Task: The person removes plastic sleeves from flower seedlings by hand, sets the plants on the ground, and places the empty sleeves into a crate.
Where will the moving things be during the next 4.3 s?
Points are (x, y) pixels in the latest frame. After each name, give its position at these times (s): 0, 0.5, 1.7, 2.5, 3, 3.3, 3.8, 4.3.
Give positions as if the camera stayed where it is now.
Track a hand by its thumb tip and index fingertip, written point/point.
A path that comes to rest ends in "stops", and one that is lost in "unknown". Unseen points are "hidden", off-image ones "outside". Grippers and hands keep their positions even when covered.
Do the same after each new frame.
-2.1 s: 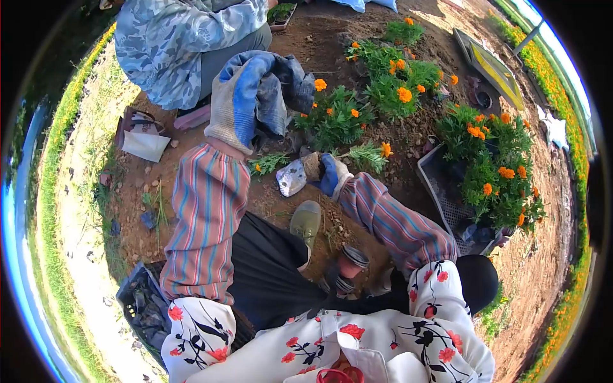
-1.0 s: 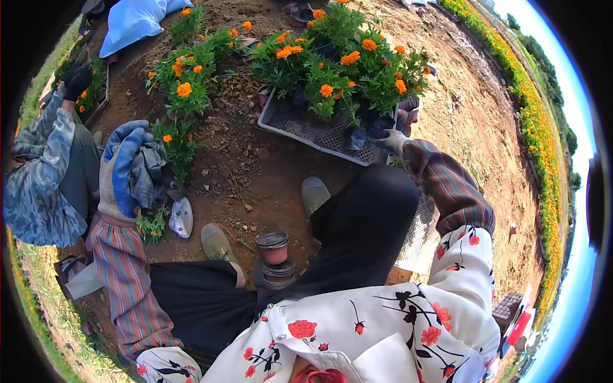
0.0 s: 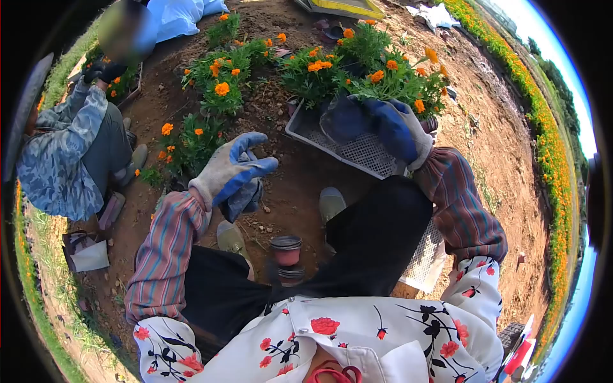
bunch of crumpled black plastic sleeves: (243, 191) (217, 174) (230, 177) (201, 165) (201, 170) (205, 178) (177, 166) (159, 169)
marigold seedling with two blooms: (383, 94) (255, 65) (287, 81) (331, 84) (298, 86) (299, 95) (269, 159) (257, 201)
black plastic sleeve: (345, 120) (218, 111) (247, 116) (214, 114) (211, 128) (217, 137) (179, 133) (167, 136)
left hand: (270, 155)/(267, 147) (185, 113)/(229, 119) (230, 130)/(239, 120) (194, 125)/(194, 123) (204, 131)/(201, 133) (210, 140)/(205, 138) (163, 136)/(162, 127) (137, 129)/(143, 128)
right hand: (374, 107)/(362, 105) (255, 126)/(255, 103) (269, 102)/(250, 103) (305, 80)/(292, 82) (287, 99)/(284, 103) (288, 109)/(286, 114) (259, 175)/(264, 178) (285, 202)/(283, 186)

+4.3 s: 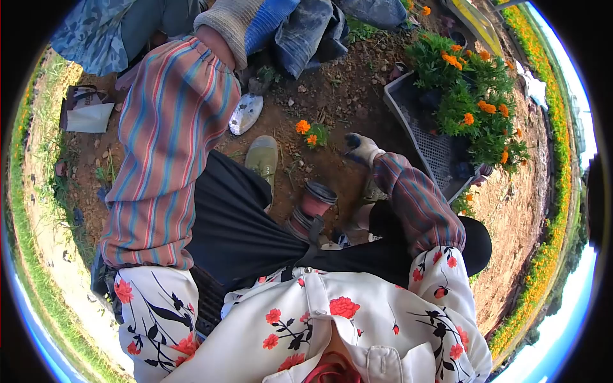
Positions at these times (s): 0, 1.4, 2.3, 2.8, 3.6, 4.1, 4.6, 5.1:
bunch of crumpled black plastic sleeves: (311, 34) (188, 7) (174, 13) (232, 141) hidden hidden (295, 88) (419, 137)
marigold seedling with two blooms: (314, 136) (329, 120) (289, 65) (267, 82) stops
black plastic sleeve: (374, 10) hidden outside hidden hidden hidden hidden hidden
leafy seedling without blooms: hidden hidden hidden hidden (475, 155) (468, 161) (465, 170) (520, 69)
black plastic sleeve: hidden hidden hidden hidden hidden hidden (446, 173) (487, 78)
right hand: (344, 154)/(348, 137) (313, 127)/(315, 124) (278, 80)/(282, 81) (353, 122)/(351, 121) (471, 160)/(478, 163) (451, 176)/(465, 174) (455, 174)/(453, 168) (504, 107)/(502, 88)

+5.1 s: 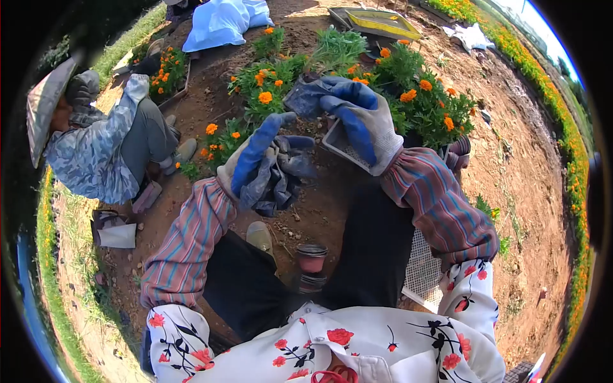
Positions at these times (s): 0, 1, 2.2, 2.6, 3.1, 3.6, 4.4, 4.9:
bunch of crumpled black plastic sleeves: (278, 177) (253, 176) (166, 175) (145, 207) (143, 204) (121, 287) hidden hidden
leafy seedling without blooms: (330, 59) (303, 94) (302, 133) (238, 195) (206, 180) hidden hidden hidden
black plastic sleeve: (305, 99) (271, 118) (154, 133) (132, 173) hidden hidden hidden hidden
left hand: (275, 117)/(301, 121) (255, 130)/(259, 134) (147, 154)/(154, 156) (124, 186)/(130, 185) (126, 184)/(131, 187) (112, 283)/(114, 286) (191, 356)/(195, 350) (191, 358)/(195, 355)
right hand: (333, 102)/(329, 89) (286, 95)/(270, 97) (301, 165)/(287, 156) (240, 226)/(229, 215) (201, 179)/(200, 179) (235, 167)/(235, 175) (283, 138)/(279, 143) (287, 130)/(283, 137)

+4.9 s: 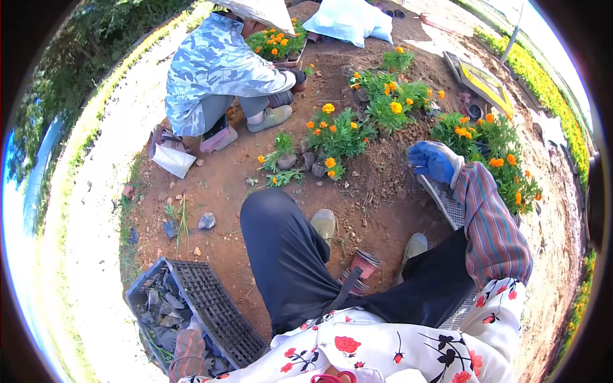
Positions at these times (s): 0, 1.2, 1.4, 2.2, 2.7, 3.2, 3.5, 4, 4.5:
tall marigold seedling: hidden hidden hidden (507, 164) (439, 111) (434, 98) (451, 118) (458, 124) (461, 122)
marigold seedling: hidden hidden hidden (510, 185) (467, 136) (464, 139) (457, 146) (447, 155) (446, 151)
black plastic sleeve: hidden hidden hidden (479, 166) (410, 130) (400, 111) (414, 121) (420, 128) (428, 126)
black plastic sleeve: hidden hidden hidden (489, 190) (437, 156) (434, 162) (430, 164) (425, 167) (430, 164)
left hand: (192, 308)/(196, 307) (200, 202)/(195, 197) (258, 157)/(251, 149) (394, 135)/(401, 144) (391, 107)/(429, 121) (375, 93)/(403, 109) (396, 98)/(420, 116) (404, 110)/(420, 117) (406, 125)/(409, 123)
right hand: (419, 145)/(412, 148) (453, 181)/(473, 181) (458, 176)/(475, 178) (495, 176)/(494, 162) (441, 147)/(445, 123) (450, 127)/(437, 115) (436, 147)/(431, 123) (427, 141)/(425, 118) (444, 121)/(432, 114)

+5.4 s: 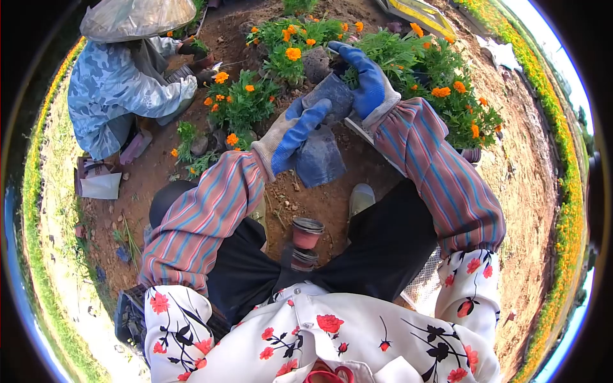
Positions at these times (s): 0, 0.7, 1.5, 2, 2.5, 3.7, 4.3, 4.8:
tall marigold seedling: (369, 56) (361, 52) (368, 76) (244, 158) hidden hidden (215, 148) (215, 148)
marigold seedling: (359, 77) (358, 70) (364, 97) (245, 164) hidden hidden hidden hidden
black plastic sleeve: (319, 158) (301, 166) (205, 135) (141, 138) (168, 131) hidden hidden hidden
black plastic sleeve: (329, 99) (327, 96) (200, 66) (177, 66) (155, 67) hidden hidden hidden
small bunch of black plastic sleeves: hidden hidden hidden hidden hidden (274, 125) (283, 125) (283, 145)
bushy marigold seedling: hidden hidden hidden hidden hidden (391, 74) (381, 72) (365, 53)
left hand: (323, 99)/(330, 97) (308, 114)/(315, 116) (186, 97)/(196, 93) (110, 110)/(121, 94) (149, 99)/(154, 91) (273, 98)/(276, 89) (286, 93)/(294, 96) (297, 114)/(297, 110)
right hand: (334, 81)/(335, 49) (333, 72)/(329, 45) (345, 103)/(340, 84) (234, 174)/(234, 168) (228, 153)/(233, 152) (347, 93)/(342, 94) (367, 91)/(380, 95) (355, 86)/(347, 76)

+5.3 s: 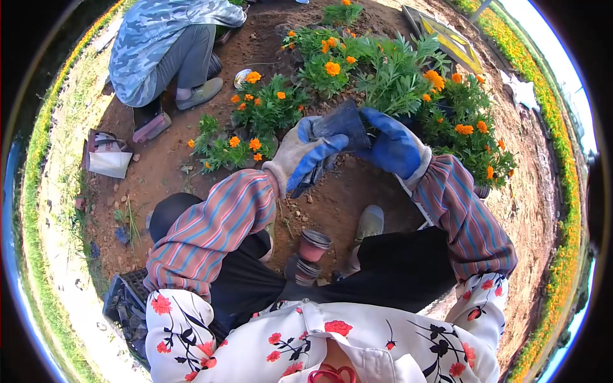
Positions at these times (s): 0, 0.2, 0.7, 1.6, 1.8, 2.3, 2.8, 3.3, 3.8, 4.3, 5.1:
small bunch of black plastic sleeves: (311, 172) (307, 169) (313, 159) (201, 99) (190, 106) (193, 84) (250, 94) (331, 113) (339, 159) (329, 155) (307, 144)
bushy marigold seedling: (388, 91) (382, 82) (384, 79) (359, 105) (329, 90) (276, 54) hidden hidden hidden hidden hidden
black plastic sleeve: (340, 126) (335, 115) (346, 115) (221, 50) (219, 49) (215, 36) (286, 68) hidden hidden hidden hidden
small seedling in black sleeve: hidden hidden hidden hidden hidden hidden (415, 142) (411, 135) (424, 116) (389, 95) (367, 98)
left hand: (344, 136)/(335, 128) (329, 124)/(324, 121) (332, 126)/(325, 129) (188, 61)/(201, 61) (174, 61)/(189, 59) (164, 43)/(180, 25) (251, 52)/(286, 51) (337, 79)/(346, 73) (379, 125)/(365, 116) (360, 119)/(358, 104) (316, 106)/(311, 107)
right hand: (380, 115)/(357, 105) (373, 107)/(351, 101) (365, 107)/(348, 105) (354, 134)/(347, 124) (334, 112)/(323, 112) (297, 47)/(291, 49) (415, 195)/(413, 193) (401, 141)/(415, 133) (421, 119)/(414, 113) (389, 94)/(368, 89) (367, 96)/(353, 91)

